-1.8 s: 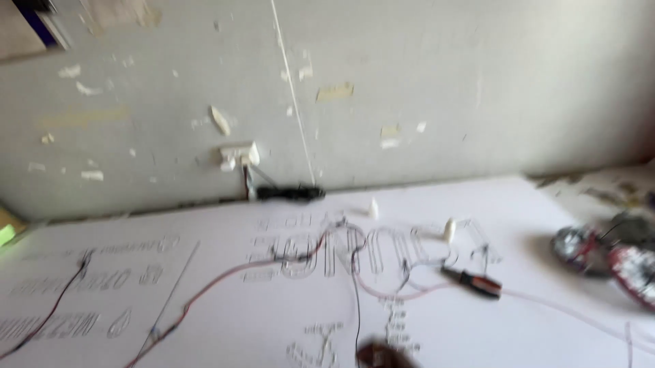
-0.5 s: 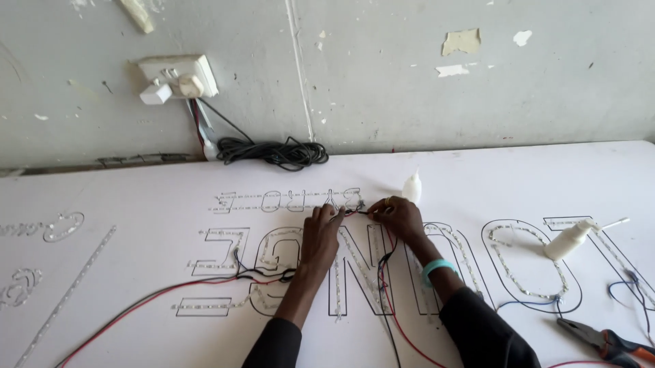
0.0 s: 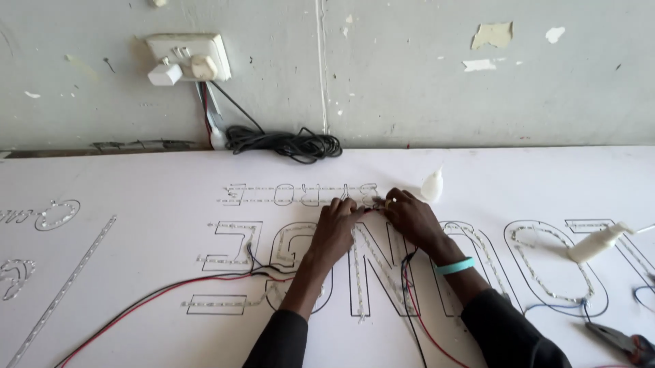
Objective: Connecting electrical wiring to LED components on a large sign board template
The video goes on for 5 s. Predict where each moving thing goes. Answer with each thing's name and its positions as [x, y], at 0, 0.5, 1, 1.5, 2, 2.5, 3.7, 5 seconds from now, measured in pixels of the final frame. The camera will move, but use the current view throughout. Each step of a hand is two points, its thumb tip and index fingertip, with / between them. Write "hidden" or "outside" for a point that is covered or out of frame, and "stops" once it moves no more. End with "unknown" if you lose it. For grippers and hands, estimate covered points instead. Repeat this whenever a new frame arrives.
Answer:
small white glue bottle: [432, 187] [432, 187] [432, 187] [432, 187] [432, 187] [437, 184] [401, 206] [410, 209]
left hand: [346, 229]/[364, 212] [348, 228]/[367, 211] [349, 227]/[368, 218] [353, 217]/[367, 213] [355, 217]/[367, 215] [352, 217]/[362, 214] [354, 216]/[354, 199] [353, 216]/[353, 202]
right hand: [382, 212]/[388, 217] [381, 210]/[378, 204] [382, 215]/[384, 215] [372, 214]/[378, 217] [369, 214]/[380, 220] [424, 185]/[451, 181] [393, 206]/[392, 201] [404, 211]/[402, 206]

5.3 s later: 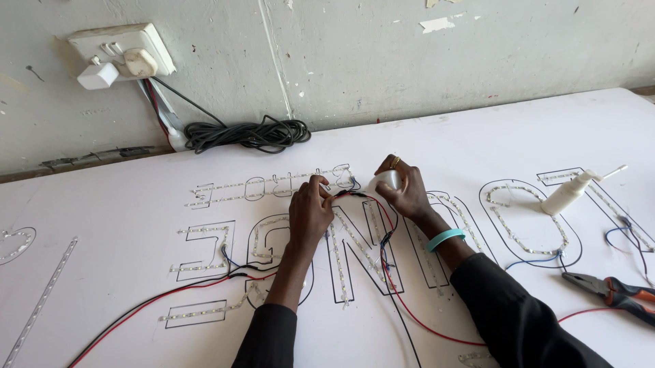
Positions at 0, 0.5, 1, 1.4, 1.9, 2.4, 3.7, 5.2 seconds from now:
small white glue bottle: [384, 182] [372, 185] [419, 155] stops
white spray bottle with long nozzle: [565, 194] [565, 194] [565, 194] [574, 198] [427, 181] [407, 185] [534, 164] [534, 164]
left hand: [330, 199]/[327, 186] [331, 200]/[326, 186] [329, 203]/[324, 189] [331, 202]/[325, 190] [335, 200]/[330, 189] [332, 200]/[327, 187] [332, 197]/[329, 187] [324, 209]/[341, 180]
right hand: [377, 187]/[374, 179] [368, 185]/[369, 177] [412, 161]/[428, 149] [476, 200]/[519, 232] [413, 174]/[415, 183] [378, 178]/[395, 200] [389, 204]/[407, 209] [396, 199]/[392, 196]

